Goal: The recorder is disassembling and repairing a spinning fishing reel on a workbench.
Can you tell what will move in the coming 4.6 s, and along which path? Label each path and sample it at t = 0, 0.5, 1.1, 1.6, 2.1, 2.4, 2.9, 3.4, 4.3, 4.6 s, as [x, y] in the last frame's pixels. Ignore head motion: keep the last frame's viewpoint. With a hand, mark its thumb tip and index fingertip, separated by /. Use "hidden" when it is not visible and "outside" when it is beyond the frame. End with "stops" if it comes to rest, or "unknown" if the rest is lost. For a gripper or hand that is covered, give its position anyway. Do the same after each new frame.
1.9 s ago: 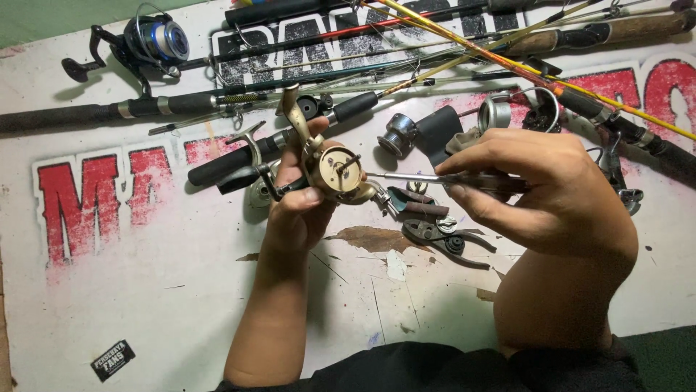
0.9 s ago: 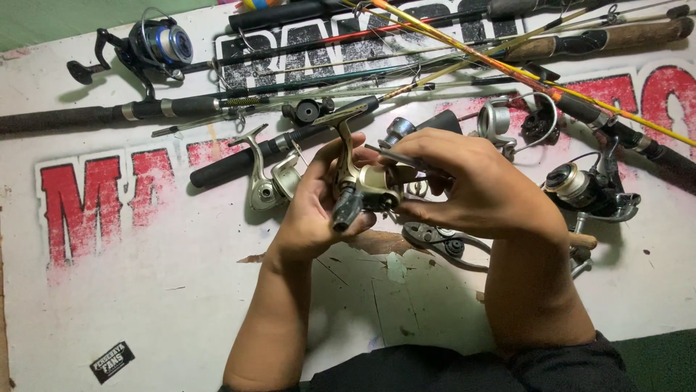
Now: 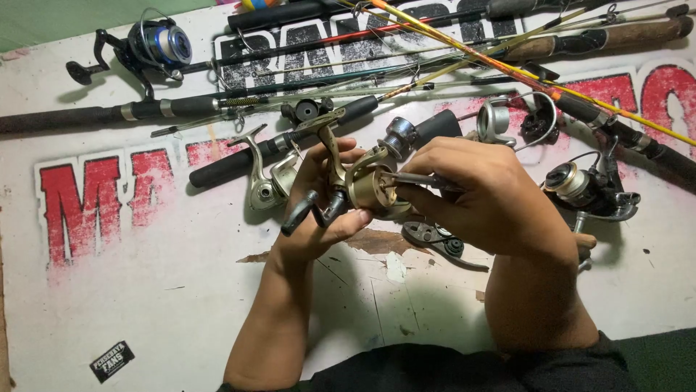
gold spinning fishing reel: [356, 183] [358, 178] [356, 181] [340, 177] [345, 182] [337, 178] [336, 183] [317, 193] [345, 198] [343, 195]
slim silver screwdriver: [424, 181] [425, 170] [423, 172] [450, 154] [411, 185] [437, 161] [421, 197] [419, 202] [435, 198] [446, 179]
left hand: [364, 215]/[345, 149] [385, 212]/[357, 154] [377, 226]/[352, 151] [321, 193]/[337, 135] [351, 219]/[344, 136] [353, 204]/[333, 142] [332, 203]/[328, 146] [302, 221]/[312, 146] [322, 210]/[347, 160] [334, 221]/[345, 153]
right hand: [397, 191]/[402, 183] [397, 209]/[395, 157] [389, 204]/[393, 157] [423, 189]/[430, 152] [379, 206]/[375, 176] [439, 185]/[423, 150] [427, 210]/[413, 189] [437, 216]/[422, 193] [444, 211]/[440, 191] [425, 203]/[431, 180]

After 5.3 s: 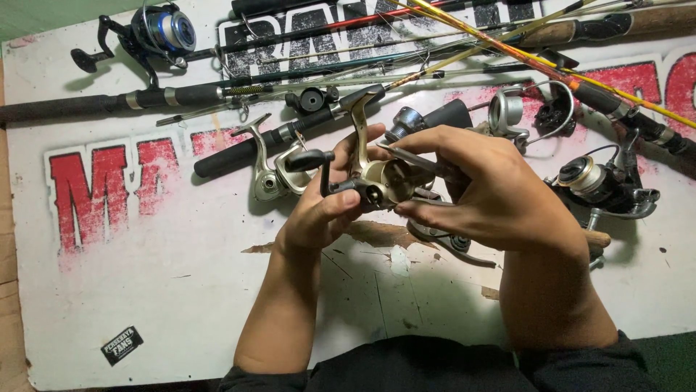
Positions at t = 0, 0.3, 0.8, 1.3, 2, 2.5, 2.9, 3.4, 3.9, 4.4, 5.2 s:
gold spinning fishing reel: [370, 181] [368, 187] [361, 177] [365, 172] [359, 175] [362, 171] [366, 174] [359, 170] [350, 158] stops
slim silver screwdriver: [422, 163] [418, 185] [430, 170] [436, 161] [424, 174] [417, 177] [424, 167] [427, 169] [439, 171] [419, 190] [423, 186]
left hand: [355, 194]/[380, 128] [352, 203]/[384, 137] [382, 208]/[363, 129] [382, 204]/[360, 136] [369, 197]/[355, 135] [383, 205]/[356, 137] [383, 227]/[357, 142] [370, 210]/[347, 132] [372, 186]/[340, 124] [377, 179]/[342, 124] [384, 178]/[333, 124]
right hand: [396, 211]/[393, 151] [395, 218]/[387, 167] [404, 189]/[411, 176] [410, 169]/[416, 161] [397, 184]/[405, 165] [392, 197]/[404, 149] [407, 183]/[414, 147] [402, 210]/[399, 136] [403, 182]/[411, 144] [402, 182]/[399, 155] [401, 181]/[405, 170]

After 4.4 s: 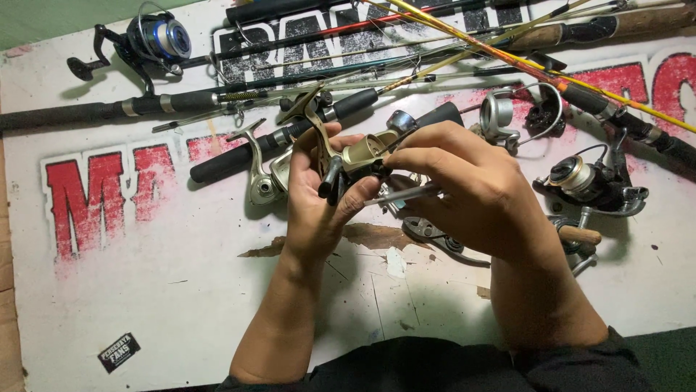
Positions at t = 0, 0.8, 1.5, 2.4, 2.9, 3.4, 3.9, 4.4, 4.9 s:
gold spinning fishing reel: [347, 160] [347, 160] [346, 158] [342, 157] [337, 157] [347, 170] [357, 186] [354, 183] [335, 189]
slim silver screwdriver: [411, 193] [415, 189] [415, 187] [417, 179] [444, 146] [433, 157] [411, 196] [406, 190] [432, 187]
left hand: [370, 182]/[336, 129] [377, 182]/[327, 129] [372, 181]/[327, 129] [372, 181]/[325, 129] [358, 176]/[320, 124] [342, 192]/[341, 129] [339, 208]/[361, 139] [369, 212]/[357, 139] [340, 218]/[333, 148]
right hand: [394, 186]/[391, 159] [393, 184]/[397, 173] [390, 183]/[393, 174] [391, 181]/[391, 175] [423, 171]/[428, 140] [413, 167]/[413, 128] [388, 212]/[375, 159] [391, 208]/[373, 154] [458, 199]/[431, 176]

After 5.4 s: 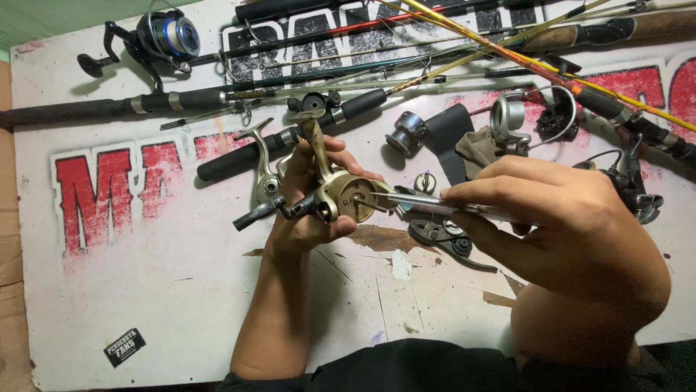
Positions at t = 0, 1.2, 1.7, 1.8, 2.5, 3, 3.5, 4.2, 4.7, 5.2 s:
slim silver screwdriver: [440, 204] [435, 200] [436, 202] [435, 201] [436, 201] [435, 200] [438, 214] [437, 221] stops
left hand: [348, 225]/[315, 139] [353, 228]/[342, 145] [355, 229]/[348, 152] [356, 228]/[348, 152] [353, 229]/[350, 153] [355, 225]/[350, 154] [352, 226]/[347, 154] [352, 235]/[330, 144] [357, 230]/[339, 150] [349, 231]/[332, 149]
right hand: [453, 217]/[443, 198] [444, 215]/[435, 191] [443, 216]/[433, 195] [445, 213]/[436, 195] [447, 215]/[436, 195] [440, 216]/[432, 198] [449, 228]/[441, 210] [445, 237]/[438, 220] stops

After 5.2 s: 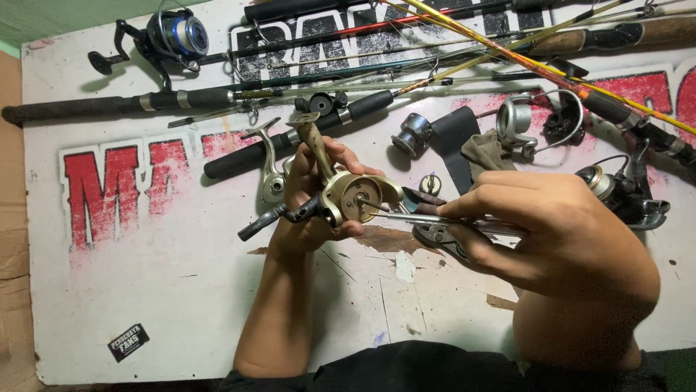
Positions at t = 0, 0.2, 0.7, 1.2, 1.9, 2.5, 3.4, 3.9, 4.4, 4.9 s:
slim silver screwdriver: [440, 220] [440, 220] [439, 221] [440, 220] [436, 217] [428, 212] [440, 207] [436, 207] [438, 217] [449, 207]
left hand: [355, 231]/[339, 149] [357, 237]/[341, 155] [360, 231]/[312, 148] [362, 233]/[332, 152] [361, 231]/[337, 149] [355, 224]/[319, 146] [353, 226]/[338, 148] [353, 226]/[338, 149] [366, 227]/[344, 150] [351, 221]/[344, 148]
right hand: [451, 235]/[446, 219] [449, 236]/[444, 220] [450, 237]/[445, 221] [451, 233]/[445, 220] [448, 227]/[443, 217] [441, 221]/[436, 213] [443, 222]/[436, 201] [444, 222]/[437, 204] [440, 227]/[434, 210] [452, 222]/[442, 197]

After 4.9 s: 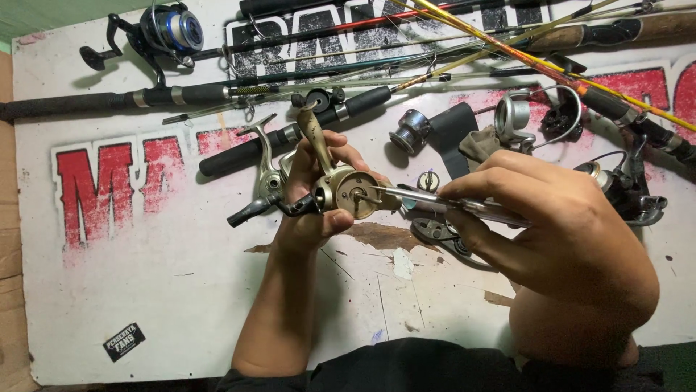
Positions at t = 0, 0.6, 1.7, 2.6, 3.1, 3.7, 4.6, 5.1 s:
gold spinning fishing reel: [339, 189] [341, 195] [347, 175] [321, 205] [359, 222] [363, 219] [363, 214] [368, 222]
slim silver screwdriver: [448, 203] [443, 204] [454, 178] [455, 187] [437, 184] hidden hidden hidden
left hand: [348, 218]/[341, 143] [354, 228]/[346, 151] [357, 201]/[345, 133] [328, 225]/[314, 182] [370, 249]/[356, 190] [372, 245]/[360, 188] [377, 243]/[355, 184] [374, 242]/[366, 182]
right hand: [450, 218]/[440, 192] [449, 218]/[439, 198] [464, 185]/[448, 170] [459, 204]/[449, 178] [382, 262]/[367, 198] [393, 246]/[384, 204] [398, 240]/[391, 193] [397, 245]/[384, 202]

